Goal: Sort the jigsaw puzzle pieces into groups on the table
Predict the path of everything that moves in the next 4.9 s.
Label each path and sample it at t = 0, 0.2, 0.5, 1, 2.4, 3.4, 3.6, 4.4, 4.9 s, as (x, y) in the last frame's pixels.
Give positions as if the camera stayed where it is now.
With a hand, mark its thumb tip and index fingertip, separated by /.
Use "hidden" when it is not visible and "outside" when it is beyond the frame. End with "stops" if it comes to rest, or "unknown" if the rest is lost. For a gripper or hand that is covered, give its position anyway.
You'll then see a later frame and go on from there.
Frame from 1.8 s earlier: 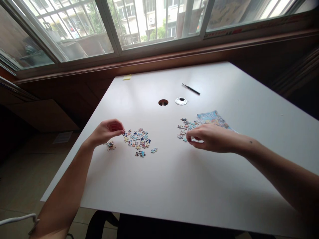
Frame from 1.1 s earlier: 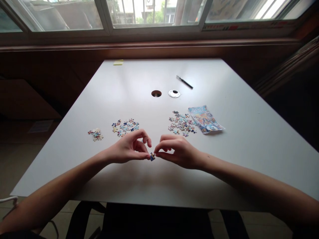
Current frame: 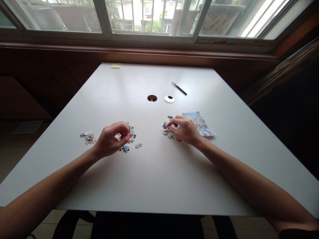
pink-orange puzzle piece: hidden hidden hidden hidden (135, 142) (138, 145) (144, 153) (146, 157) (172, 119)
left hand: (132, 136)/(126, 138) (131, 135)/(125, 137) (131, 134)/(126, 136) (89, 123)/(91, 123) (133, 145)/(135, 141) (134, 147)/(137, 144) (139, 155)/(145, 152) (142, 158)/(148, 154) (128, 131)/(128, 132)
right hand: (169, 126)/(169, 128) (169, 126)/(167, 128) (167, 126)/(166, 128) (165, 131)/(164, 131) (166, 134)/(164, 135) (161, 139)/(158, 139) (155, 152)/(149, 150) (153, 155)/(150, 156) (176, 119)/(176, 121)

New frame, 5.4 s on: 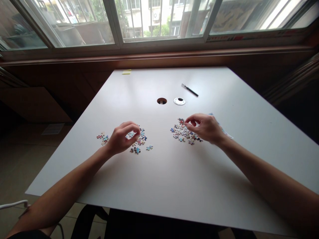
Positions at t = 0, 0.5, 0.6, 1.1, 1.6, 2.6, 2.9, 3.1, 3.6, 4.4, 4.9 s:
pink-orange puzzle piece: (182, 123) (167, 144) (161, 155) (148, 160) (144, 154) stops
dark blue patterned puzzle piece: hidden hidden hidden hidden hidden (107, 132) (134, 136) (152, 150) (158, 158) (183, 145) hidden
left hand: (138, 134)/(139, 135) (137, 132)/(138, 133) (137, 131)/(138, 133) (134, 128)/(135, 130) (119, 124)/(121, 124) (106, 132)/(104, 132) (132, 137)/(133, 137) (147, 152)/(150, 153) (154, 161)/(158, 159) (132, 128)/(131, 129) (106, 132)/(107, 130)
right hand: (186, 124)/(186, 125) (171, 144)/(172, 146) (165, 154)/(167, 156) (162, 175)/(149, 161) (165, 176)/(148, 162) (164, 176)/(149, 163) (162, 170)/(154, 161) (163, 165)/(160, 157) (164, 159)/(164, 159) (191, 143)/(191, 146) unknown

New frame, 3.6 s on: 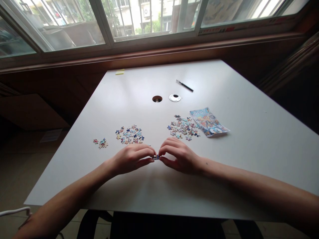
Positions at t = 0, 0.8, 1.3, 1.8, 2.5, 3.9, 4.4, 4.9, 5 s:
dark blue patterned puzzle piece: (156, 157) (180, 141) hidden hidden hidden (183, 141) stops
green multicolored puzzle piece: hidden hidden hidden (99, 141) (152, 152) (200, 141) (197, 142) (194, 143) (194, 143)
teal puzzle piece: hidden hidden hidden hidden hidden hidden (106, 138) (107, 136) (113, 132)
left hand: (152, 161)/(155, 159) (127, 129)/(125, 130) (101, 135)/(103, 133) (102, 140)/(102, 139) (150, 160)/(148, 153) (144, 148)/(141, 147) (104, 136)/(105, 135) (108, 137)/(108, 135) (115, 134)/(117, 131)
right hand: (161, 158)/(161, 157) (188, 140)/(188, 142) unknown

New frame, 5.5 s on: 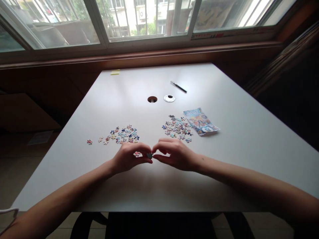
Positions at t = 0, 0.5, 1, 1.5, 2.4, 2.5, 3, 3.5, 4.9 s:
teal puzzle piece: (150, 156) (152, 153) (164, 136) (164, 135) hidden hidden hidden hidden hidden
red patterned puzzle piece: (90, 142) (90, 142) (90, 142) (90, 142) (99, 135) (107, 139) (116, 147) stops
tan multicolored puzzle piece: hidden hidden hidden (105, 143) (105, 143) (105, 143) (105, 143) (106, 139) (152, 169)
left hand: (153, 162)/(152, 155) (152, 163)/(150, 143) (133, 137)/(127, 134) (96, 127)/(96, 127) (99, 137)/(99, 136) (105, 139)/(105, 139) (102, 135)/(102, 135) (107, 139)/(105, 139) (138, 182)/(160, 170)
right hand: (156, 156)/(155, 154) (160, 148)/(159, 150) (169, 134)/(168, 136) (168, 134)/(168, 136) (169, 131)/(169, 132) (169, 131)/(169, 132) (168, 132)/(169, 133) (168, 132)/(169, 133) (156, 170)/(156, 168)

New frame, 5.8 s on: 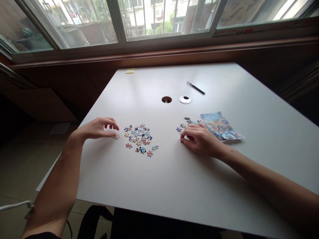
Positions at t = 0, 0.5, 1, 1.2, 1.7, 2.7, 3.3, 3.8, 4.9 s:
orange and cream puzzle piece: (117, 137) (120, 130) (122, 134) (122, 133) (122, 133) hidden hidden hidden hidden
cream and navy puzzle piece: (114, 137) (114, 137) (114, 135) (114, 134) (117, 131) (122, 130) hidden hidden hidden
left hand: (116, 135)/(118, 132) (119, 131)/(118, 131) (119, 135)/(121, 134) (113, 137)/(115, 134) (116, 131)/(117, 130) (121, 131)/(122, 131) (115, 125)/(119, 125) (127, 129)/(132, 128) (110, 126)/(113, 131)
right hand: (183, 139)/(184, 140) (183, 136)/(183, 139) (183, 137)/(183, 140) (182, 140)/(182, 144) (177, 153)/(177, 156) stops

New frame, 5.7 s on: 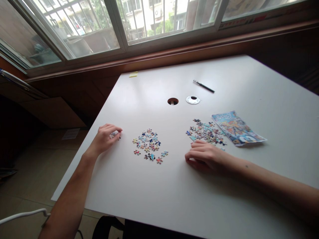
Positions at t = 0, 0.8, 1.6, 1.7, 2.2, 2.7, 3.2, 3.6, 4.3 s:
red patterned puzzle piece: (137, 153) (137, 153) (137, 153) (137, 153) (137, 152) (136, 150) (136, 149) (133, 143) (127, 135)
left hand: (120, 133)/(122, 132) (128, 139)/(129, 137) (128, 143)/(128, 143) (134, 149)/(133, 149) (137, 153)/(136, 154) (135, 152)/(134, 152) (134, 149)/(135, 149) (132, 144)/(131, 144) (127, 136)/(125, 137)

